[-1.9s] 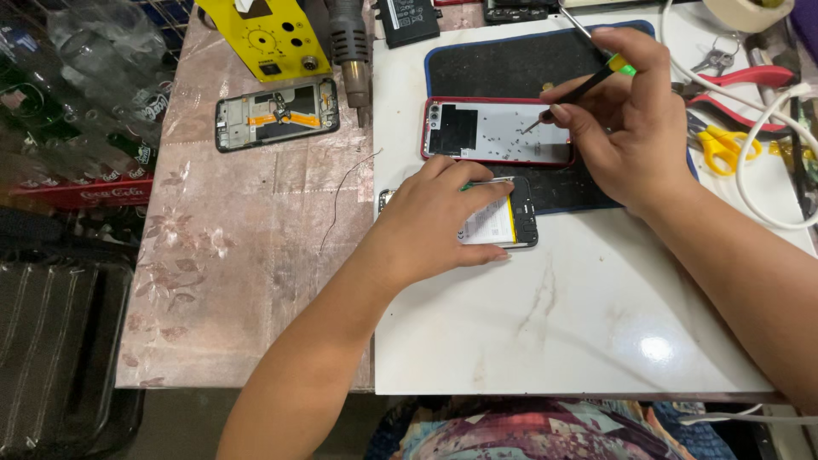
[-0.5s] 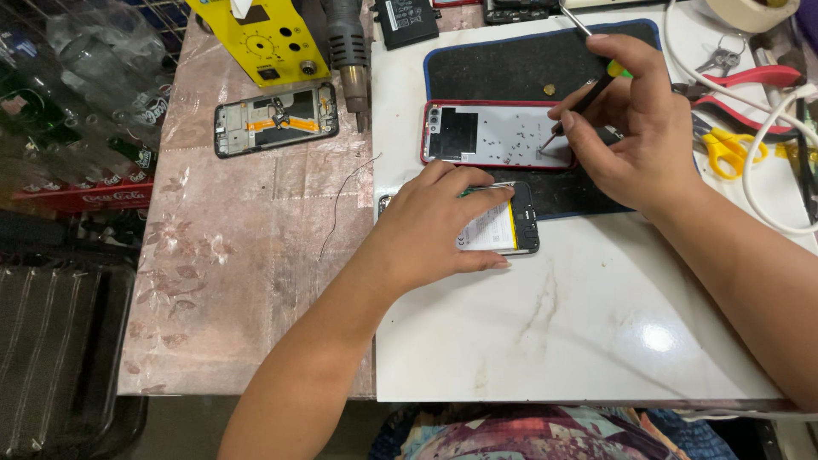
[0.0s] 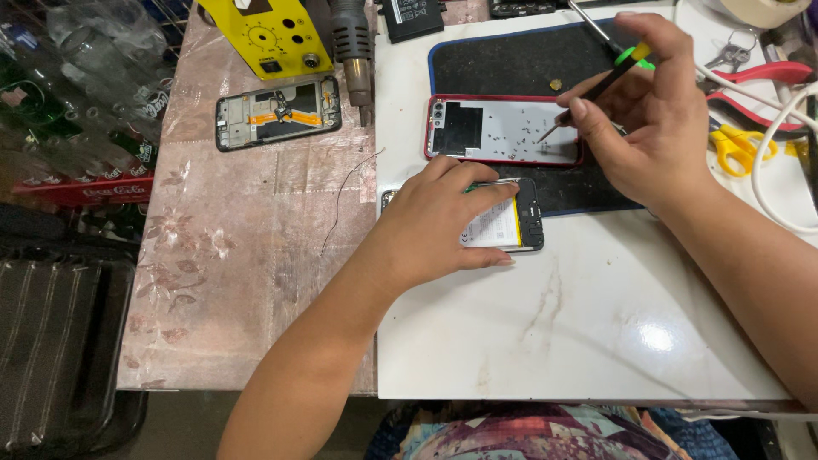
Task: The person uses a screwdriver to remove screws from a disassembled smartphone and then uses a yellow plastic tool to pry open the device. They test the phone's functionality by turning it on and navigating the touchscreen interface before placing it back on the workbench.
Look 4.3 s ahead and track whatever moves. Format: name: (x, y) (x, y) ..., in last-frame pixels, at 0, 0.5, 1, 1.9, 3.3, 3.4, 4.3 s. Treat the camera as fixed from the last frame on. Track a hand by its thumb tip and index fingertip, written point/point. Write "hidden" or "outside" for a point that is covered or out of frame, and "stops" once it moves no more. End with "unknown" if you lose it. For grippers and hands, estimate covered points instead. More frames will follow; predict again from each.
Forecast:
small black screwdriver with yellow cap: (594, 92) (578, 103) (594, 95) (575, 101) (601, 87) (599, 89) (578, 109)
right hand: (578, 106)/(625, 37) (563, 117)/(599, 53) (576, 107)/(626, 36) (559, 114)/(602, 55) (589, 107)/(649, 32) (587, 114)/(644, 38) (567, 124)/(601, 33)

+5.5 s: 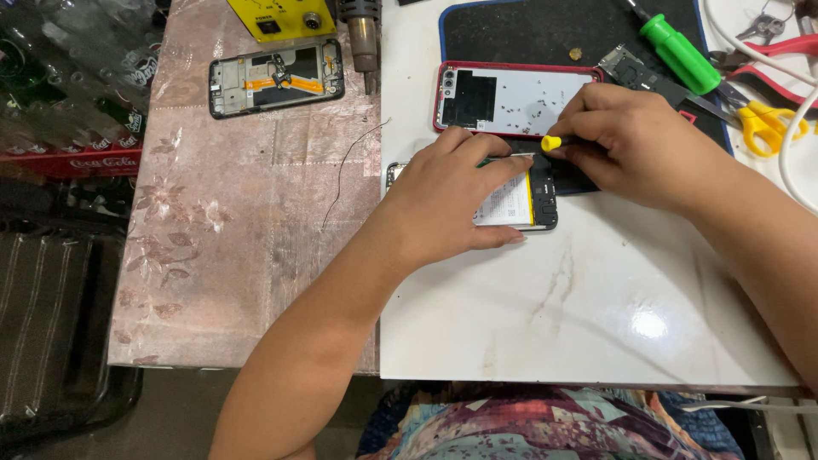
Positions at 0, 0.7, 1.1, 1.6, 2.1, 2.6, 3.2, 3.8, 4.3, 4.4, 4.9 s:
small black screwdriver with yellow cap: (560, 148) (565, 144) (558, 156) (562, 142) (560, 143) (557, 151) (616, 72) (588, 96) (581, 105) (575, 110) (569, 113)
right hand: (567, 157)/(550, 134) (570, 157)/(554, 139) (566, 171)/(550, 153) (573, 151)/(557, 131) (571, 153)/(552, 135) (577, 160)/(549, 140) (598, 94)/(609, 85) (589, 113)/(582, 96) (581, 124)/(574, 102) (576, 128)/(569, 103) (576, 127)/(565, 105)

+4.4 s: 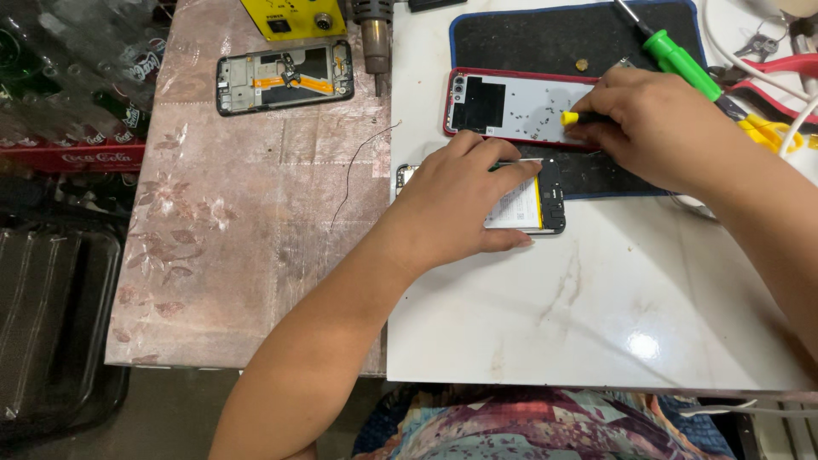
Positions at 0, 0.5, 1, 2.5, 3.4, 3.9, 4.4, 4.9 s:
small black screwdriver with yellow cap: (583, 118) (577, 120) (577, 167) (633, 96) (586, 119) (556, 122) stops
right hand: (584, 134)/(577, 110) (584, 134)/(573, 112) (590, 183)/(577, 158) (627, 110)/(619, 93) (585, 138)/(578, 116) (557, 136)/(545, 118) (553, 137)/(545, 118) (558, 134)/(547, 114)

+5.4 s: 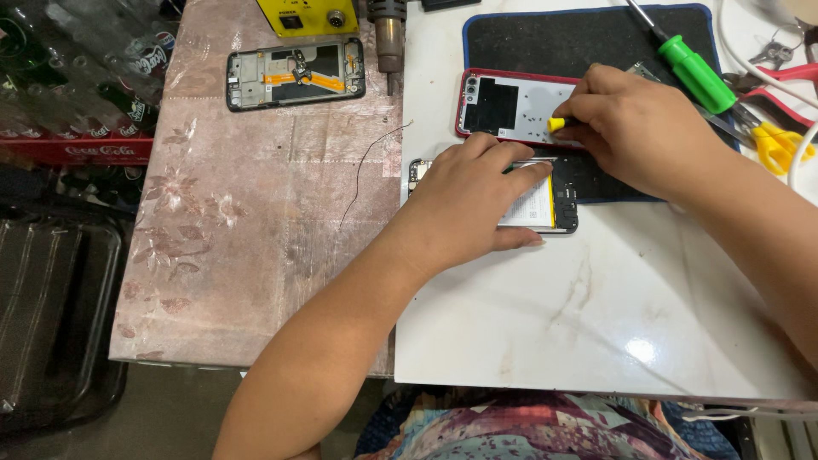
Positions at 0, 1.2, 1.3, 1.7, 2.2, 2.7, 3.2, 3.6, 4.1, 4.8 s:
small black screwdriver with yellow cap: (567, 123) (564, 191) (569, 190) (594, 117) (557, 117) (556, 116) (589, 153) (577, 194) (571, 212) (671, 98)
right hand: (569, 137)/(560, 117) (591, 184)/(557, 173) (591, 189)/(564, 181) (598, 129)/(586, 112) (557, 131)/(550, 113) (562, 129)/(551, 109) (600, 172)/(573, 143) (591, 206)/(569, 188) (600, 213)/(572, 198) (655, 119)/(656, 105)

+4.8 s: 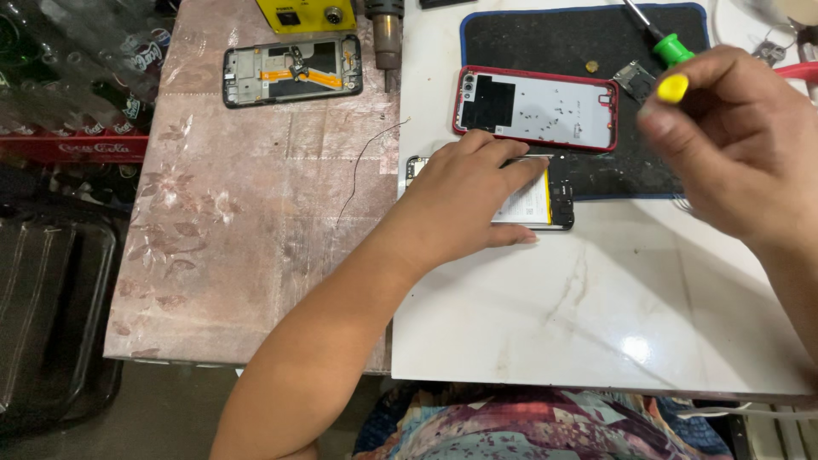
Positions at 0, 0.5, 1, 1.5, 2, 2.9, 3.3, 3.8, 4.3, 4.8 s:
small black screwdriver with yellow cap: (670, 95) (665, 91) (632, 109) (623, 112) (620, 115) stops
left hand: (528, 242)/(538, 162) (520, 243)/(530, 163) (522, 243)/(528, 162) (522, 243)/(529, 160) (522, 240)/(529, 158) (586, 429)/(561, 400) outside outside/(576, 441) (529, 257)/(531, 222) (494, 255)/(511, 189)
right hand: (654, 115)/(654, 102) (633, 95)/(665, 79) (614, 122)/(672, 57) (607, 120)/(657, 62) (592, 126)/(623, 64) (582, 130)/(621, 74) (601, 136)/(629, 73) (605, 139)/(633, 81) (586, 142)/(620, 77) (595, 134)/(629, 64)

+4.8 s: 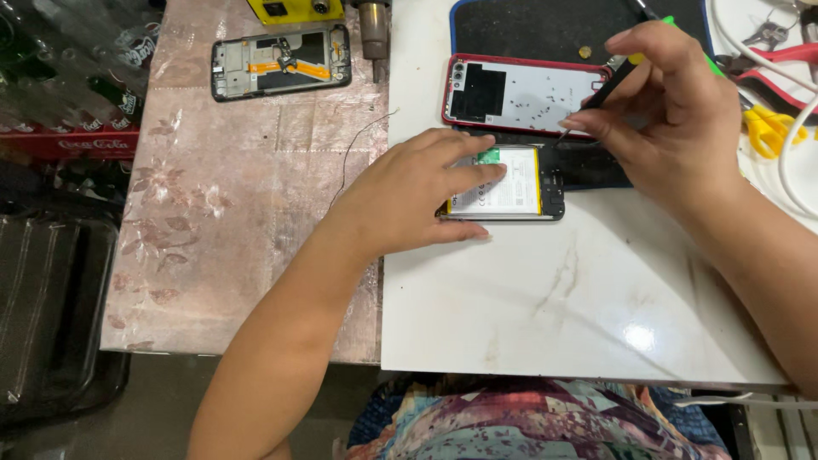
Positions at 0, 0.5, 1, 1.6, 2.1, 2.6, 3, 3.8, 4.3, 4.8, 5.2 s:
small black screwdriver with yellow cap: (602, 96) (595, 99) (601, 96) (587, 101) (599, 113) (590, 123) (580, 129) (585, 127) (586, 128) (575, 132) (571, 131)
right hand: (581, 114)/(614, 39) (572, 118)/(608, 47) (574, 116)/(621, 38) (573, 127)/(601, 53) (574, 138)/(618, 48) (565, 150)/(613, 70) (586, 146)/(583, 86) (572, 148)/(592, 77) (567, 146)/(597, 73) (569, 163)/(593, 86) (568, 166)/(584, 97)

